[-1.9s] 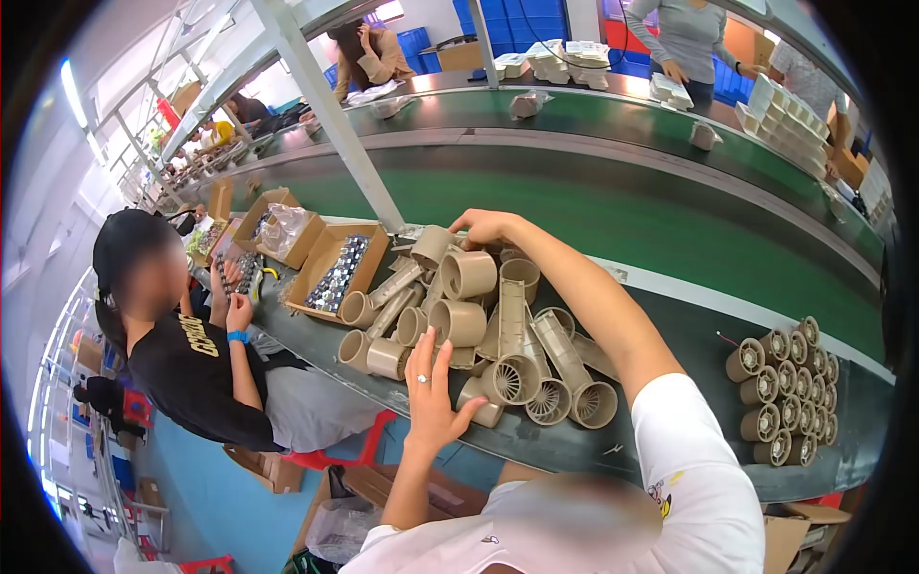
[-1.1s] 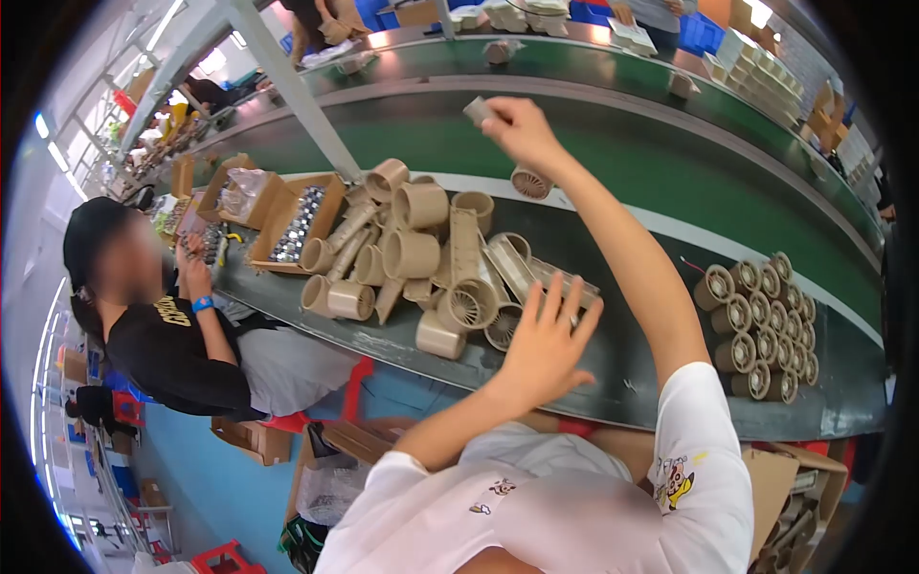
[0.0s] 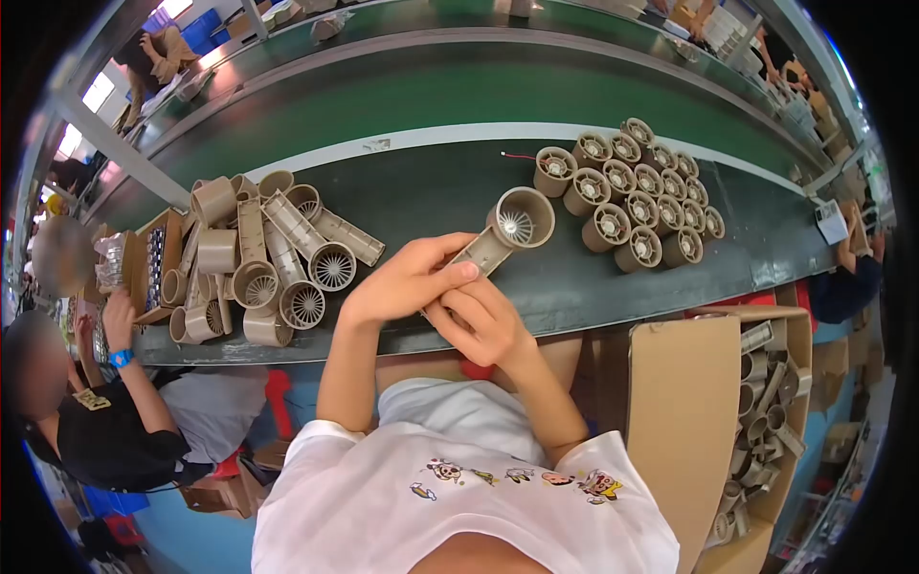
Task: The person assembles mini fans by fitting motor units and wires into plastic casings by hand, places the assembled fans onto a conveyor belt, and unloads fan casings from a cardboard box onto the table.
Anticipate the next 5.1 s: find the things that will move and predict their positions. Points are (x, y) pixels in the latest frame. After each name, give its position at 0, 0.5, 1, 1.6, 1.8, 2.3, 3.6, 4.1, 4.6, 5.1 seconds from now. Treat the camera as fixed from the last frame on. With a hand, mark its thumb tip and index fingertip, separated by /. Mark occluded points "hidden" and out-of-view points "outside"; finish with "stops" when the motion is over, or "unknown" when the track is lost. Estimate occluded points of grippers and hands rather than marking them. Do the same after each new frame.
beige fan casing with handle: (503, 234) (419, 221) (483, 242) (470, 223) (470, 223) (470, 223) (472, 231) (470, 242) (478, 243) (483, 245)
round beige motor unit with wires: (554, 169) (551, 168) (541, 171) (544, 208) (534, 231) (525, 240) (545, 219) (518, 230) (499, 229) (506, 227)
left hand: (474, 266)/(488, 250) (419, 251)/(453, 246) (487, 270)/(478, 238) (476, 224)/(468, 173) (481, 216)/(475, 224) (462, 219)/(467, 244) (460, 247)/(446, 224) (437, 255)/(436, 230) (459, 244)/(459, 232) (459, 242)/(452, 236)
right hand: (439, 304)/(437, 301) (550, 181)/(564, 152) (544, 189)/(558, 146) (527, 218)/(531, 162) (515, 231)/(522, 173) (493, 233)/(497, 197) (512, 217)/(508, 192) (500, 234)/(486, 207) (482, 231)/(469, 210) (495, 234)/(493, 208)

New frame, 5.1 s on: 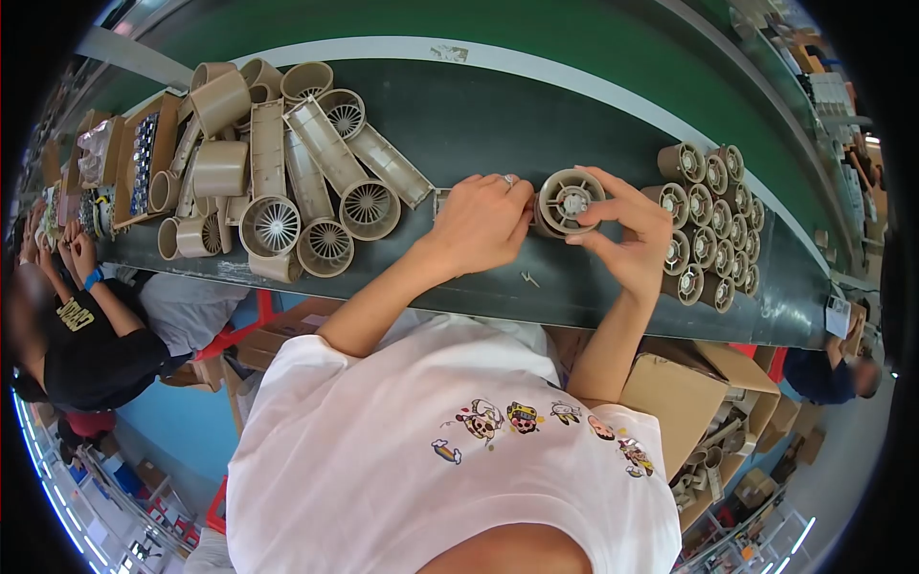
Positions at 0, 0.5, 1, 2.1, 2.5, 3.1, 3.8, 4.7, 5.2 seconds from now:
beige fan casing with handle: (540, 211) (535, 198) (532, 206) (529, 209) (520, 228) (519, 245) (491, 266) (555, 20) outside
round beige motor unit with wires: (572, 202) (553, 192) (547, 210) (546, 227) (528, 251) (528, 258) (503, 272) (572, 7) outside
left hand: (524, 216)/(519, 206) (520, 203)/(517, 193) (517, 203)/(515, 196) (504, 209)/(496, 200) (503, 220)/(491, 211) (501, 227)/(498, 219) (496, 234)/(487, 230) (506, 39)/(489, 40) outside
right hand: (572, 235)/(585, 212) (556, 221)/(576, 203) (567, 229)/(579, 211) (555, 169)/(557, 157) (557, 255)/(579, 195) (558, 274)/(552, 208) (557, 278)/(549, 211) (629, 151)/(640, 121) (752, 213)/(764, 201)

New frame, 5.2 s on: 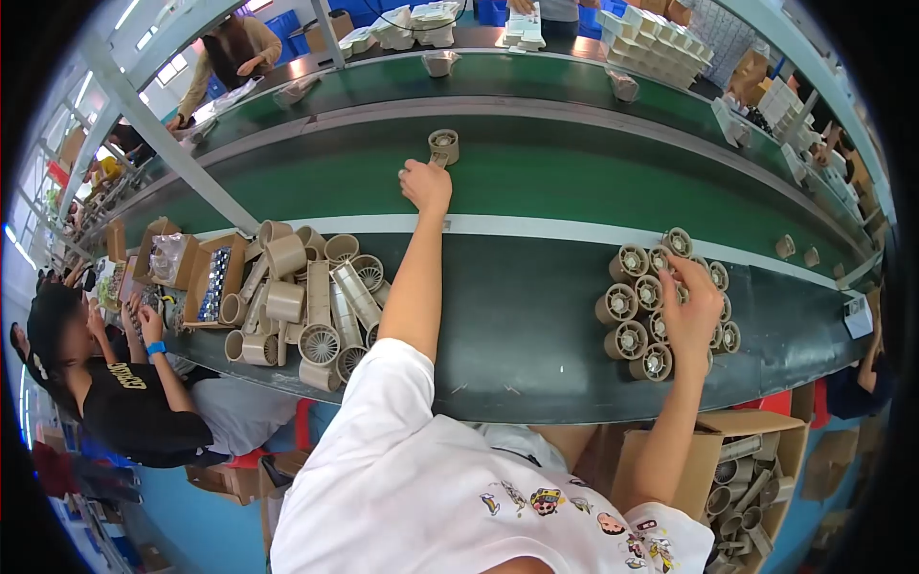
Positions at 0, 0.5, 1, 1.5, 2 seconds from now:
beige fan casing with handle: (441, 154) (413, 191) stops
round beige motor unit with wires: (444, 142) (418, 174) stops
beige fan casing with handle: (360, 301) (360, 301) (380, 311) (422, 306) (506, 329)
round beige motor unit with wires: (617, 303) (608, 303) (548, 320) (556, 326) (588, 329)
left hand: (428, 166)/(417, 168) (419, 339)/(410, 310) (357, 333)/(395, 306) (413, 321)/(419, 295) (505, 340)/(499, 342)
right hand: (666, 274)/(671, 258) (608, 333)/(617, 300) (558, 338)/(562, 324) (541, 340)/(561, 302) (591, 327)/(608, 293)

